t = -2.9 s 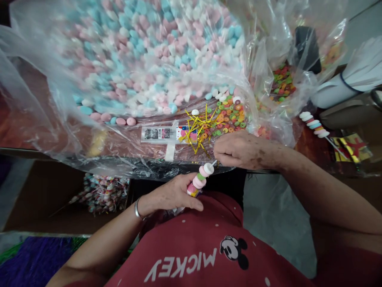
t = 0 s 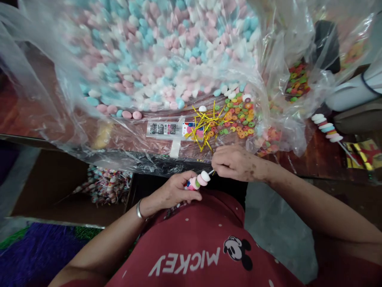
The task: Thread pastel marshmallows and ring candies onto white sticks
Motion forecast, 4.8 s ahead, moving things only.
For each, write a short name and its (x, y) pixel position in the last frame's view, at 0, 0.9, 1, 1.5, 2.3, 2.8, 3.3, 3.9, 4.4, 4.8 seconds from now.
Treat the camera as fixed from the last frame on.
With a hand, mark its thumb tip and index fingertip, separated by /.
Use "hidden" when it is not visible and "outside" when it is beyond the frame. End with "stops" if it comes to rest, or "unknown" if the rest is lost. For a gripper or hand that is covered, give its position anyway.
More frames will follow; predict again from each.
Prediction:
pink and white marshmallow skewer with green rings: (198, 182) (199, 182) (199, 182) (199, 179) (202, 184) (201, 179) (200, 184) (194, 185) (194, 151) (173, 156)
clear printed candy wrapper: (183, 196) (189, 193) (189, 194) (185, 195) (190, 200) (193, 186) (197, 189) (190, 186) (182, 146) (163, 148)
left hand: (204, 198)/(199, 188) (203, 207)/(203, 189) (201, 211)/(202, 191) (202, 207)/(202, 187) (216, 204)/(212, 183) (202, 202)/(198, 190) (216, 198)/(210, 178) (202, 197)/(196, 189) (165, 173)/(163, 169) (161, 130)/(167, 133)
right hand: (214, 166)/(221, 174) (216, 162)/(222, 169) (215, 161)/(223, 169) (218, 162)/(224, 169) (213, 173)/(216, 180) (225, 159)/(229, 167) (207, 177)/(213, 182) (207, 179)/(212, 185) (217, 161)/(213, 167) (196, 173)/(193, 176)

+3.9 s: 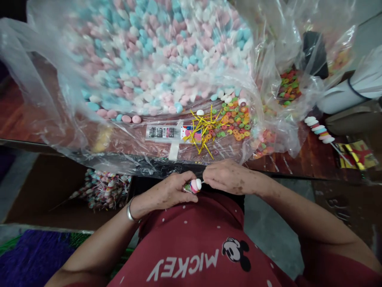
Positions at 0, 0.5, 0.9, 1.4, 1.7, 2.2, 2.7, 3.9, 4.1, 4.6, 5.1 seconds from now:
pink and white marshmallow skewer with green rings: (192, 187) (191, 153) (171, 158) (169, 159) (176, 153) (168, 154) (169, 153) (171, 152) (172, 155) (169, 148) (177, 141)
clear printed candy wrapper: (188, 188) (180, 148) (161, 150) (160, 148) (167, 143) (155, 143) (156, 141) (161, 144) (161, 147) (163, 145) (173, 134)
left hand: (200, 199)/(194, 190) (163, 174)/(161, 170) (159, 132)/(165, 135) (159, 131)/(167, 134) (167, 134)/(177, 138) (159, 125)/(161, 137) (162, 128)/(164, 138) (165, 128)/(165, 136) (164, 127)/(165, 142) (162, 132)/(168, 139) (190, 149)/(179, 138)
right hand: (205, 180)/(210, 186) (214, 163)/(210, 168) (193, 174)/(191, 177) (186, 175)/(185, 182) (189, 168)/(186, 174) (190, 173)/(188, 182) (186, 176)/(185, 184) (193, 166)/(188, 167) (190, 165)/(184, 163) stops

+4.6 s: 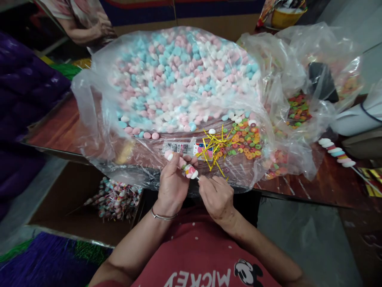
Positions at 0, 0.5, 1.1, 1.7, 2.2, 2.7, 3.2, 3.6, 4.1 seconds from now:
pink and white marshmallow skewer with green rings: (183, 165) (191, 159) (193, 164) (201, 165) (189, 172) (188, 164) (187, 161) (188, 151) hidden
clear printed candy wrapper: (178, 162) (188, 153) (192, 158) (203, 160) (187, 164) (183, 157) (182, 157) (186, 146) hidden
left hand: (179, 151)/(183, 157) (203, 168)/(193, 156) (202, 174)/(197, 161) (201, 178)/(195, 163) (194, 157)/(189, 159) (198, 155)/(194, 156) (179, 152)/(193, 149) (204, 163)/(208, 172) (207, 190)/(192, 200)
right hand: (203, 182)/(198, 181) (202, 182)/(199, 180) (204, 176)/(203, 177) (203, 181)/(201, 185) (204, 183)/(203, 186) (200, 182)/(203, 194) (201, 181)/(205, 193) (200, 178)/(204, 190) (209, 196)/(195, 188)

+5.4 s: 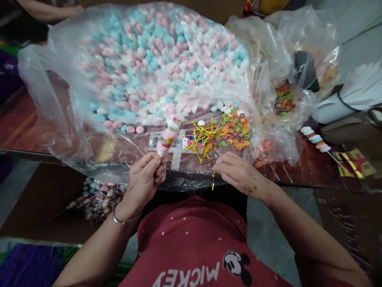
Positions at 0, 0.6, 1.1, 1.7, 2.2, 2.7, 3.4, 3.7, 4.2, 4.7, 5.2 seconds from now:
pink and white marshmallow skewer with green rings: (168, 139) (227, 168) (214, 155) (210, 153) hidden hidden (183, 211) (153, 226) (113, 166) hidden hidden
clear printed candy wrapper: (169, 135) (230, 168) (216, 154) (212, 151) hidden hidden (182, 218) (151, 230) (110, 160) hidden hidden
gold twist tie: (213, 177) (202, 170) (192, 164) (195, 161) hidden hidden hidden hidden hidden hidden hidden
clear printed candy wrapper: hidden hidden hidden hidden hidden hidden hidden hidden hidden (176, 141) (186, 143)
left hand: (165, 155)/(163, 165) (204, 179)/(202, 191) (198, 170)/(198, 171) (195, 168)/(196, 170) (202, 178)/(204, 180) (196, 165)/(204, 167) (131, 177)/(175, 189) (102, 188)/(160, 196) (127, 178)/(134, 177) unknown
right hand: (218, 170)/(213, 173) (211, 163)/(209, 160) (206, 167)/(201, 168) (202, 172)/(195, 169) (202, 181)/(201, 178) (208, 161)/(205, 164) (196, 163)/(192, 170) (174, 169)/(172, 174) (140, 190)/(143, 192) (199, 151)/(194, 147) (205, 152)/(200, 149)

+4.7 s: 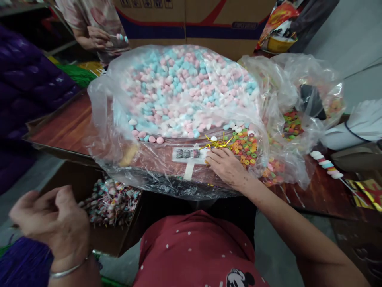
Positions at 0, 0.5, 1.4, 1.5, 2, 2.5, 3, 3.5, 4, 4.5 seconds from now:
clear printed candy wrapper: (190, 154) (199, 156) (201, 149) (202, 154) (209, 165) (210, 171) (205, 174) (209, 175) (201, 176) (202, 177)
white, blue and pink marshmallow skewer with red and orange rings: (327, 165) (327, 165) (327, 165) (327, 165) (327, 165) (327, 165) (339, 163) (353, 160) (243, 168) (243, 168)
right hand: (210, 165)/(205, 161) (216, 166)/(211, 163) (216, 152)/(214, 146) (217, 152)/(212, 152) (223, 164)/(219, 167) (226, 168)/(224, 175) (324, 162)/(314, 156) (351, 180)/(344, 182) (272, 174)/(265, 170) (271, 174)/(264, 169)

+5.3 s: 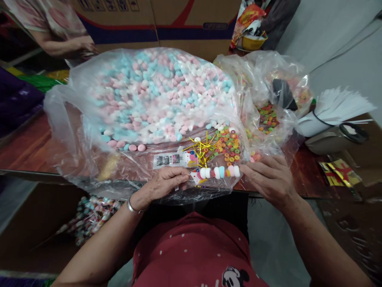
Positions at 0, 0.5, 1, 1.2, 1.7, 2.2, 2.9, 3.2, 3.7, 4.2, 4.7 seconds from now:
clear printed candy wrapper: (184, 183) (180, 184) (179, 183) (179, 183) (181, 182) (179, 182) (180, 183) (180, 182) (197, 180) (200, 172) (200, 166)
white, blue and pink marshmallow skewer with red and orange rings: (220, 172) (220, 172) (219, 173) (219, 173) (217, 175) (215, 174) (217, 172) (227, 153) (199, 160) (220, 146) (201, 147)
left hand: (189, 177)/(187, 186) (187, 179)/(186, 188) (184, 180)/(185, 185) (184, 180)/(184, 186) (187, 178)/(187, 183) (188, 180)/(189, 182) (187, 180)/(188, 187) (187, 180)/(191, 184) (198, 183)/(203, 182) (201, 172)/(204, 175) (199, 169)/(203, 166)
right hand: (244, 172)/(237, 170) (245, 172)/(239, 168) (245, 172)/(240, 169) (244, 172)/(240, 169) (240, 173)/(237, 171) (241, 173)/(236, 171) (240, 172)/(235, 170) (249, 160)/(243, 160) (213, 177)/(211, 179) (211, 164)/(211, 169) (207, 166)/(203, 162)

